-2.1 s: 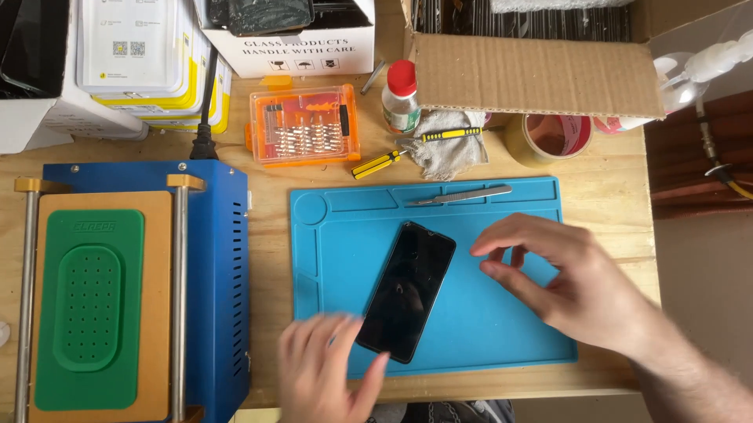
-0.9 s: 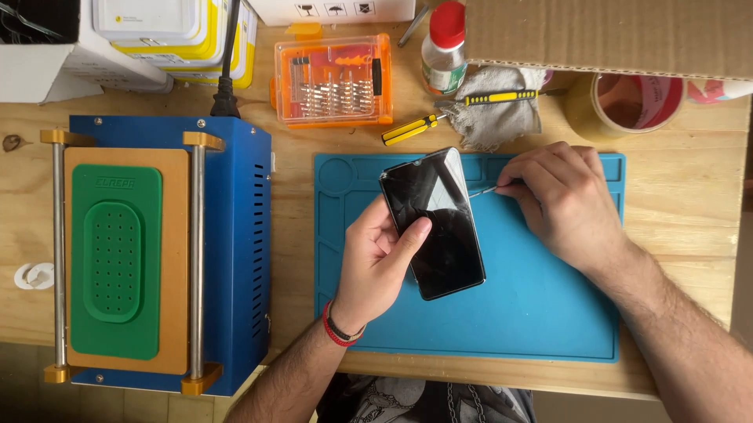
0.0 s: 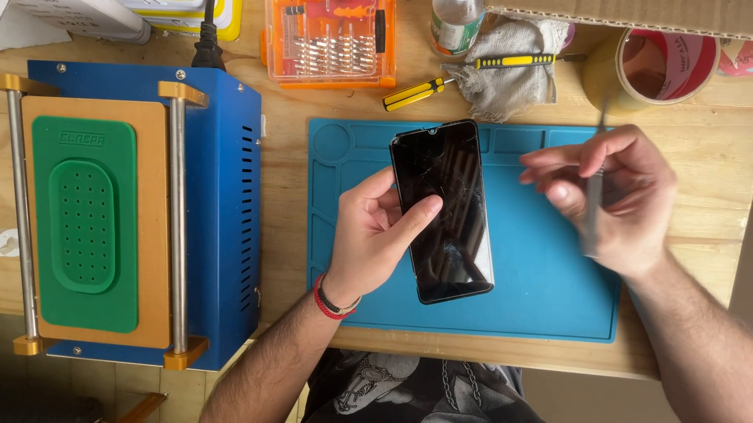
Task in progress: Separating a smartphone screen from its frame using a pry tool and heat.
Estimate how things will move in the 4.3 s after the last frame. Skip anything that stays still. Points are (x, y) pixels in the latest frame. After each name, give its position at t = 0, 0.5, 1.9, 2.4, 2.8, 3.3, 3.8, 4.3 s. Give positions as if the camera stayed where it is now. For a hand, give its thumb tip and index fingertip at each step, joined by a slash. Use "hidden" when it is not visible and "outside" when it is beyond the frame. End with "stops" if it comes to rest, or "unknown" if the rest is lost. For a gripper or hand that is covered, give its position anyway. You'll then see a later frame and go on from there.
cracked black smartphone screen: (445, 211) (505, 189) (508, 176) (455, 233) (453, 234) (457, 235) (458, 237) (454, 241)
silver metal scalpel: (594, 188) (615, 205) (620, 200) (549, 241) (538, 237) (542, 235) (543, 236) (536, 238)
left hand: (437, 204)/(434, 195) (435, 211)/(427, 187) (443, 221)/(444, 237) (389, 192)/(398, 192) (390, 193)/(397, 196) (403, 194)/(394, 187) (403, 195)/(394, 181) (401, 190)/(399, 181)
right hand: (562, 184)/(585, 170) (532, 206)/(599, 209) (534, 195)/(608, 206) (486, 245)/(556, 247) (486, 246)/(553, 246) (489, 245)/(556, 243) (490, 247)/(557, 241) (485, 250)/(553, 242)

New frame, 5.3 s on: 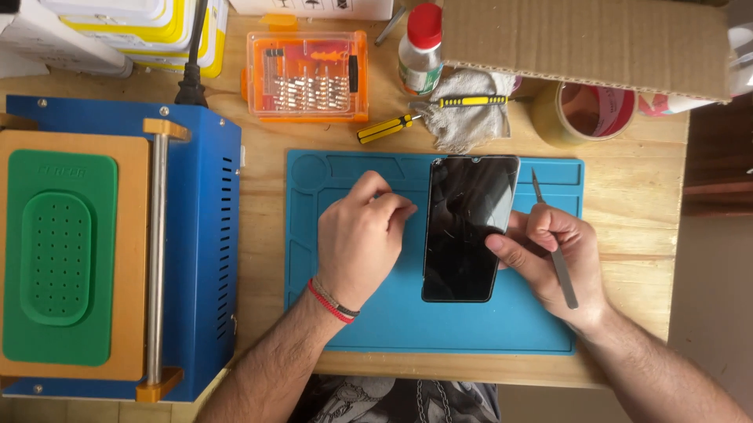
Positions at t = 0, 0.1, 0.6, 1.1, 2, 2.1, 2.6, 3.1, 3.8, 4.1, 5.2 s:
cracked black smartphone screen: (468, 229) (471, 230) (446, 243) (435, 278) (437, 260) stops
silver metal scalpel: (554, 242) (559, 242) (536, 257) (564, 210) (534, 200) (533, 201) (528, 204) stops
left hand: (401, 199)/(401, 204) (398, 203)/(400, 207) (440, 230)/(445, 225) (450, 278)/(461, 237) (451, 254)/(439, 233) (451, 254)/(439, 233) (453, 254)/(440, 234) (452, 253)/(443, 234) (452, 250)/(447, 231) stops
right hand: (492, 239)/(547, 255) (494, 245)/(553, 255) (483, 266)/(537, 266) (555, 194)/(546, 185) (502, 211)/(504, 209) (495, 216)/(504, 214) (495, 217)/(503, 215) (490, 212)/(485, 223) stops

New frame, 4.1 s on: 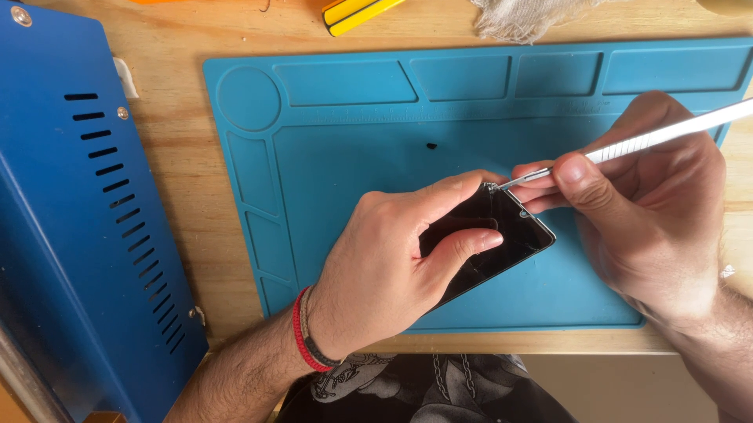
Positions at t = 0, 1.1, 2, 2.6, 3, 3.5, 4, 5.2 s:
cracked black smartphone screen: (473, 247) (475, 244) (474, 249) (475, 249) (474, 251) (477, 272) (472, 265) (463, 280)
left hand: (500, 231)/(506, 194) (502, 233)/(495, 193) (501, 227)/(505, 173) (503, 225)/(512, 168) (504, 226)/(510, 173) (512, 236)/(523, 171) (506, 227)/(499, 154) (509, 239)/(520, 171)
right hand: (563, 163)/(554, 169) (566, 161)/(550, 168) (558, 156)/(564, 170) (554, 155)/(545, 177) (557, 162)/(595, 156) (558, 152)/(598, 168) (555, 153)/(605, 178) (552, 159)/(586, 170)

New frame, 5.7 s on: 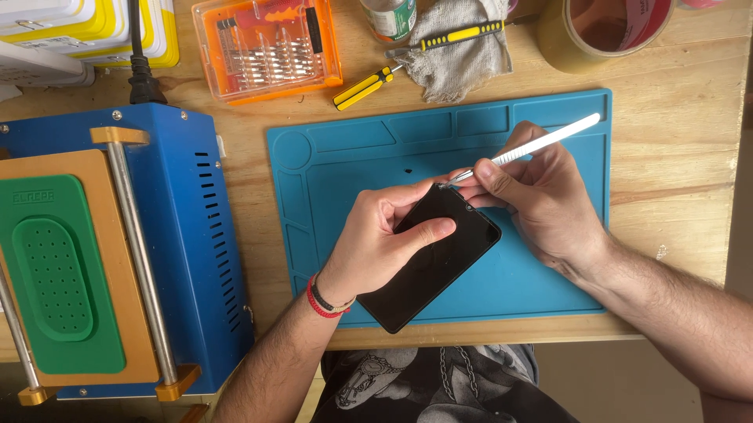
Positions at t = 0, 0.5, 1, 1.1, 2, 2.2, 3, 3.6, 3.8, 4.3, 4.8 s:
cracked black smartphone screen: (428, 257) (424, 261) (421, 256) (422, 256) (424, 252) (428, 255) (438, 258) (427, 269) (420, 279) (415, 298) (420, 296)
silver metal scalpel: (527, 148) (535, 157) (531, 159) (530, 159) (533, 158) (537, 154) (413, 175) stops
left hand: (457, 222)/(465, 178) (455, 227)/(457, 202) (453, 230)/(434, 232) (454, 229)/(423, 237) (455, 223)/(455, 205) (459, 229)/(451, 212) (456, 250)/(421, 253) (448, 247)/(422, 249) (451, 250)/(414, 256) (466, 274)/(400, 259) (465, 275)/(407, 268)
right hand: (479, 166)/(496, 172) (480, 176)/(487, 182) (481, 175)/(505, 180) (482, 174)/(511, 179) (488, 165)/(520, 170) (490, 157)/(525, 164) (460, 214)/(458, 192) (448, 215)/(449, 212) (455, 209)/(453, 206) (490, 200)/(480, 214) (443, 187)/(426, 196)

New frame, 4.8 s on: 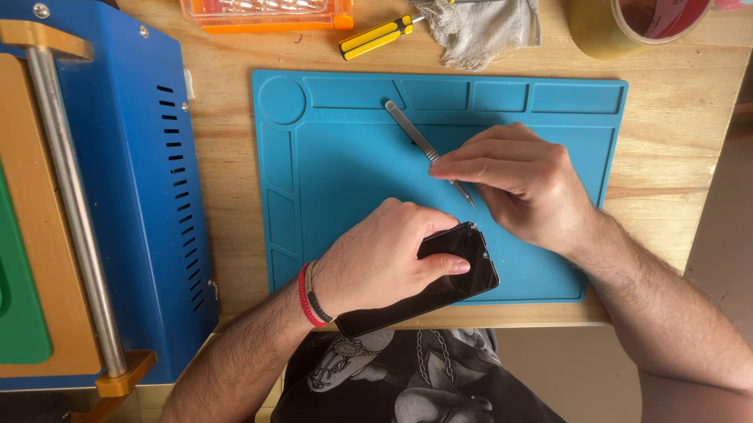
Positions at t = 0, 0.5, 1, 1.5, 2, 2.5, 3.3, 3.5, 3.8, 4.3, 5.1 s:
cracked black smartphone screen: (421, 281) (421, 253) (422, 256) (423, 260) (454, 267) (460, 284) (446, 254) (431, 237) (429, 234) (430, 233) (431, 226)
left hand: (469, 262)/(411, 251) (454, 232)/(423, 233) (453, 235)/(415, 238) (454, 236)/(414, 241) (485, 267)/(457, 258) (491, 298)/(491, 263) (476, 237)/(435, 241) (466, 216)/(436, 217) (457, 204)/(424, 213) (458, 205)/(443, 199) (444, 181)/(428, 191)
right hand: (460, 166)/(443, 173) (456, 202)/(458, 193) (466, 192)/(466, 192) (502, 178)/(495, 189) (455, 175)/(467, 172) (462, 193)/(457, 190) (491, 176)/(486, 176) (489, 193)/(484, 205) (504, 185)/(478, 193) (494, 190)/(477, 197) (509, 166)/(502, 182)

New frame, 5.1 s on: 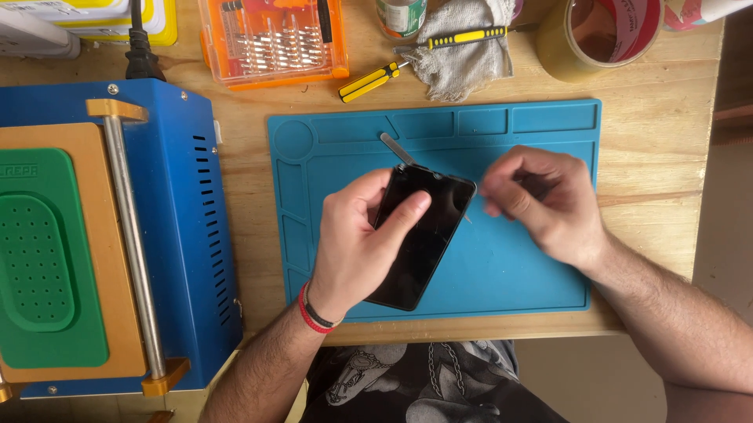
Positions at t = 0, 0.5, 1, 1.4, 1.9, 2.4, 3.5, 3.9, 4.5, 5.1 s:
cracked black smartphone screen: (419, 236) (429, 235) (440, 261) (441, 260) (435, 242) (428, 245) (460, 274) (456, 251) (450, 250) (462, 262)
left hand: (426, 197)/(415, 206) (423, 191)/(416, 218) (447, 220)/(429, 231) (447, 218)/(439, 233) (438, 204)/(431, 220) (439, 203)/(417, 232) (528, 294)/(507, 282) (507, 256)/(499, 245) (497, 252)/(489, 233) (519, 273)/(505, 261)
right hand: (488, 181)/(485, 195) (477, 180)/(479, 167) (476, 193)/(464, 195) (481, 192)/(473, 203) (468, 202)/(490, 191) (474, 198)/(485, 188) (541, 247)/(545, 238) (525, 203)/(535, 202) (518, 195)/(527, 201) (527, 209)/(538, 208)

